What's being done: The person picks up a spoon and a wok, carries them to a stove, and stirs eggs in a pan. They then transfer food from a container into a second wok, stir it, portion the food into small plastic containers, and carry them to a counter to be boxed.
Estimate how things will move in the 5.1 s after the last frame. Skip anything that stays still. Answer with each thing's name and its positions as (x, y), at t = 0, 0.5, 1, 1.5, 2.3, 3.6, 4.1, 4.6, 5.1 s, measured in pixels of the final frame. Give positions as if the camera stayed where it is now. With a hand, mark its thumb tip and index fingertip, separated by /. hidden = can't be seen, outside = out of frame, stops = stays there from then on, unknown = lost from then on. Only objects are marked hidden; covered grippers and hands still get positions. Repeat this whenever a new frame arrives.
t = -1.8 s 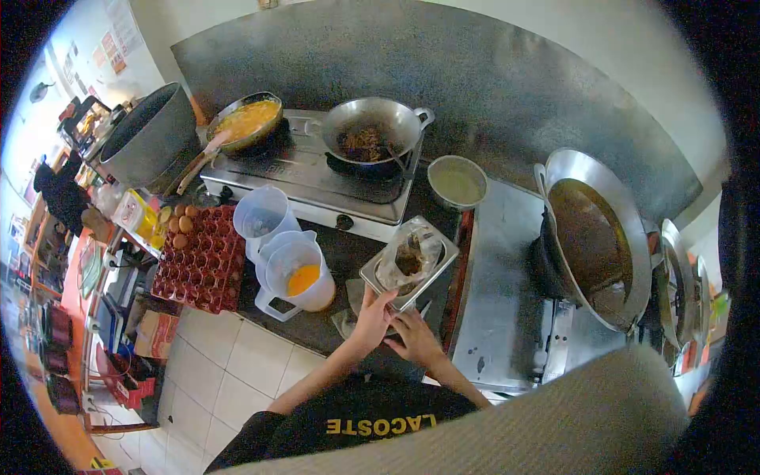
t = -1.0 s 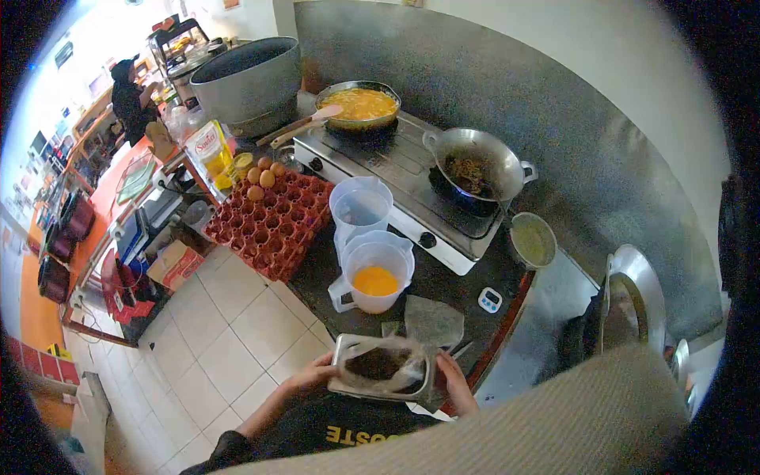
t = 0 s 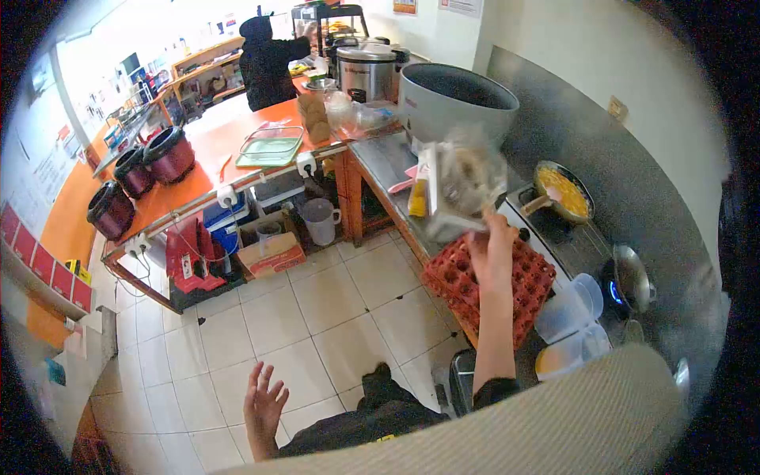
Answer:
steel food pan lined with a plastic bag: (461, 188) (495, 154) (508, 173) (505, 159) (505, 159) (505, 159) hidden hidden hidden
rectangular steel lid: hidden (479, 200) (479, 200) (480, 201) (501, 150) (514, 175) (518, 171) hidden hidden
left hand: (252, 387)/(258, 363) (258, 256)/(264, 255) (305, 181)/(311, 186) (345, 163)/(350, 167) (339, 165)/(344, 170) (347, 165)/(349, 171) (339, 169)/(343, 173) (347, 154)/(352, 159) (328, 85)/(329, 85)
right hand: (488, 211)/(483, 208) (507, 162)/(503, 165) (518, 193)/(518, 197) (493, 199)/(494, 202) (512, 161)/(515, 161) (512, 180)/(521, 181) (500, 178)/(511, 179) (494, 176)/(507, 176) (482, 147)/(492, 148)

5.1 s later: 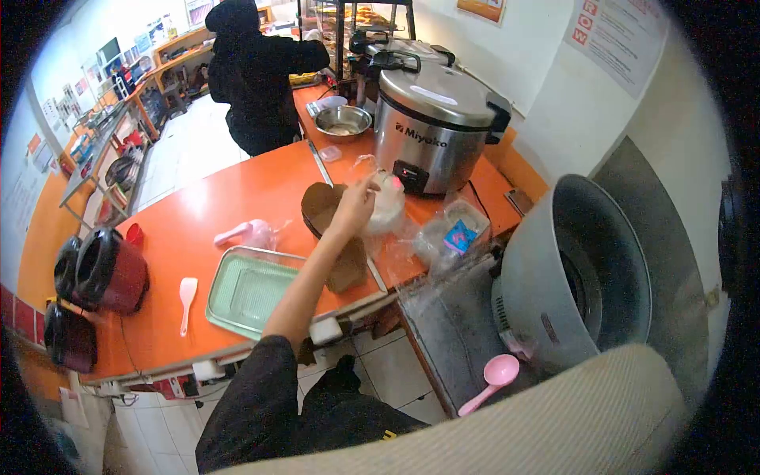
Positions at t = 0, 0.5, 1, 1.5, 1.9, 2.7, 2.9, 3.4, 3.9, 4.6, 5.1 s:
plastic sleeve of small containers: (384, 198) (381, 210) (389, 279) (366, 294) (366, 298) (346, 292) (344, 291) (343, 292) (335, 302) (333, 343) (327, 329)
left hand: (376, 193)/(376, 188) (385, 188)/(378, 172) (379, 294)/(377, 263) (333, 300)/(347, 293) (338, 299)/(345, 283) (323, 303)/(327, 294) (323, 300)/(327, 293) (321, 303)/(325, 296) (319, 323)/(326, 316) (320, 351)/(325, 342) (314, 341)/(317, 331)
right hand: (591, 360)/(598, 356) (593, 432)/(599, 414) (399, 266)/(399, 249) (381, 281)/(381, 259) (370, 297)/(384, 271) (339, 299)/(359, 272) (342, 298)/(361, 272) (345, 306)/(367, 274) (333, 322)/(346, 283) (335, 358)/(341, 328) (333, 349)/(341, 321)

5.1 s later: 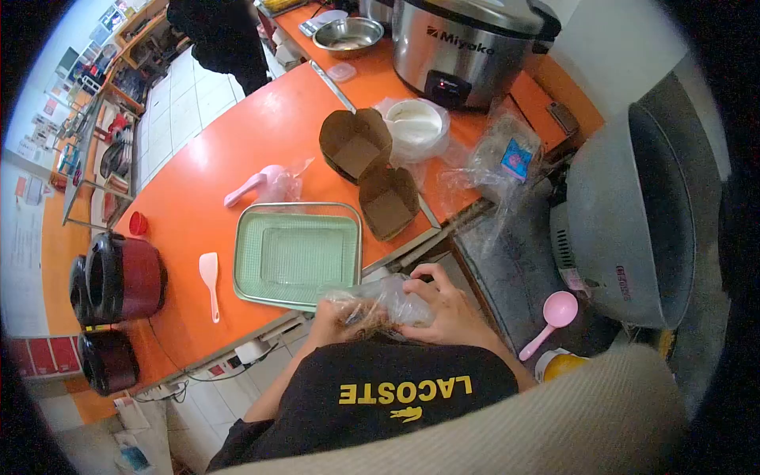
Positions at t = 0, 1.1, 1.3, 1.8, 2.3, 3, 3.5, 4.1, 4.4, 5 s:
plastic sleeve of small containers: (392, 305) (499, 155) (501, 155) (498, 163) stops
small clear plastic container: hidden (277, 287) (275, 292) (298, 267) (295, 282) (302, 279) (302, 283) (313, 283) (333, 251) (461, 338)
small clear plastic lid: hidden hidden hidden hidden hidden hidden hidden (441, 167) (450, 206) (491, 330)
left hand: (375, 319)/(377, 305) (255, 293)/(253, 284) (254, 295)/(255, 287) (283, 277)/(285, 258) (281, 290)/(282, 268) (300, 287)/(295, 264) (302, 288)/(296, 265) (311, 290)/(301, 260) (362, 283)/(312, 222) (457, 361)/(478, 307)
right hand: (403, 330)/(407, 292) (452, 148)/(454, 148) (445, 156)/(453, 142) (445, 165)/(450, 156) (446, 193)/(449, 157) (440, 193)/(444, 153) (439, 202)/(431, 165) (432, 182)/(444, 142) (465, 199)/(449, 165) (479, 332)/(485, 322)

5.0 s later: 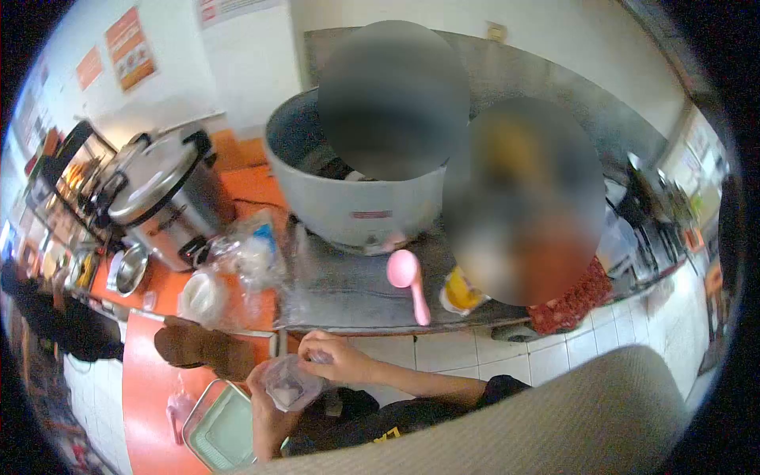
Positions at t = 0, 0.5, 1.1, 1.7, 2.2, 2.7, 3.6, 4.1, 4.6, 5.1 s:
small clear plastic container: (289, 384) (566, 410) (592, 330) (570, 268) (571, 267) (575, 257) (566, 209) stops
small clear plastic container: hidden hidden (618, 322) (587, 276) stops
small clear plastic lid: (318, 356) (571, 406) (626, 323) (580, 237) (574, 246) stops
pink spatula with wooden handle: hidden (539, 182) (539, 182) (539, 182) (539, 182) (538, 178) (535, 154) (520, 157) (515, 153) (521, 140)
left hand: (312, 395)/(270, 361) (551, 424)/(584, 384) (588, 348)/(595, 306) (575, 284)/(564, 248) (580, 273)/(558, 251) (581, 267)/(566, 241) (579, 213)/(556, 202) stops
right hand: (304, 368)/(302, 359) (572, 405)/(575, 404) (629, 320)/(628, 322) (579, 240)/(581, 221) (579, 221)/(577, 205) (569, 191)/(570, 174) (562, 159)/(560, 159) (556, 160)/(555, 162) (548, 159)/(546, 159) (549, 141)/(547, 141)

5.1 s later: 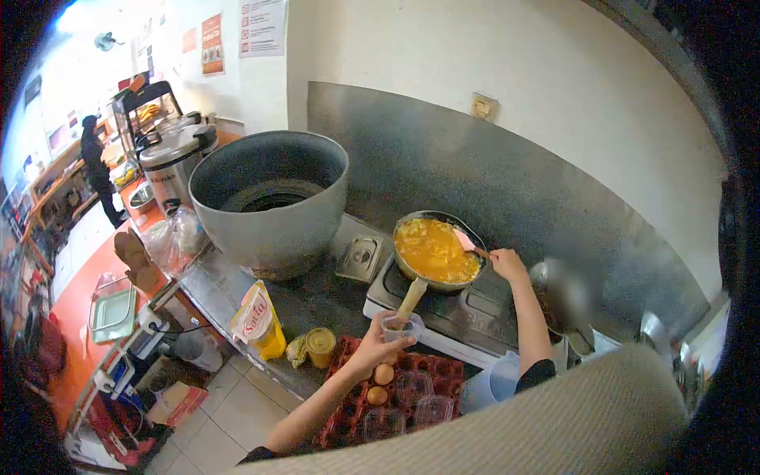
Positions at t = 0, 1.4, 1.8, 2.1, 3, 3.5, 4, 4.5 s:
pink spatula with wooden handle: (474, 247) (481, 244) (460, 246) (449, 251) (442, 239) (485, 266) (445, 265) (437, 275)
right hand: (493, 255)/(494, 256) (498, 254)/(499, 254) (479, 254)/(478, 251) (477, 259)/(474, 255) (452, 241)/(455, 245) (500, 268)/(508, 269) (462, 272)/(466, 270) (461, 289)/(463, 281)

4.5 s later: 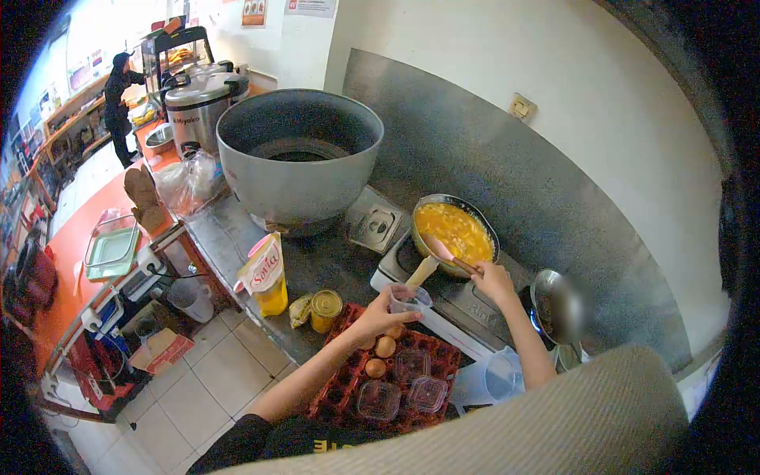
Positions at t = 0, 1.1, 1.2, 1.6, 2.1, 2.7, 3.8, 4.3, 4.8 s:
small clear plastic container: (408, 300) (408, 301) (408, 300) (409, 301) (397, 299) (372, 319) (221, 377) outside outside
pink spatula with wooden handle: (452, 258) (469, 251) (464, 244) (459, 254) (495, 241) (461, 249) (429, 271) stops
left hand: (418, 316)/(407, 289) (419, 316)/(407, 291) (418, 316)/(407, 290) (417, 317)/(407, 291) (408, 314)/(393, 286) (384, 341)/(374, 302) (223, 406)/(231, 364) outside outside
right hand: (474, 276)/(477, 269) (485, 267)/(489, 264) (482, 263)/(484, 259) (481, 276)/(485, 264) (509, 260)/(513, 255) (477, 268)/(482, 268) (389, 338)/(436, 327) outside unknown

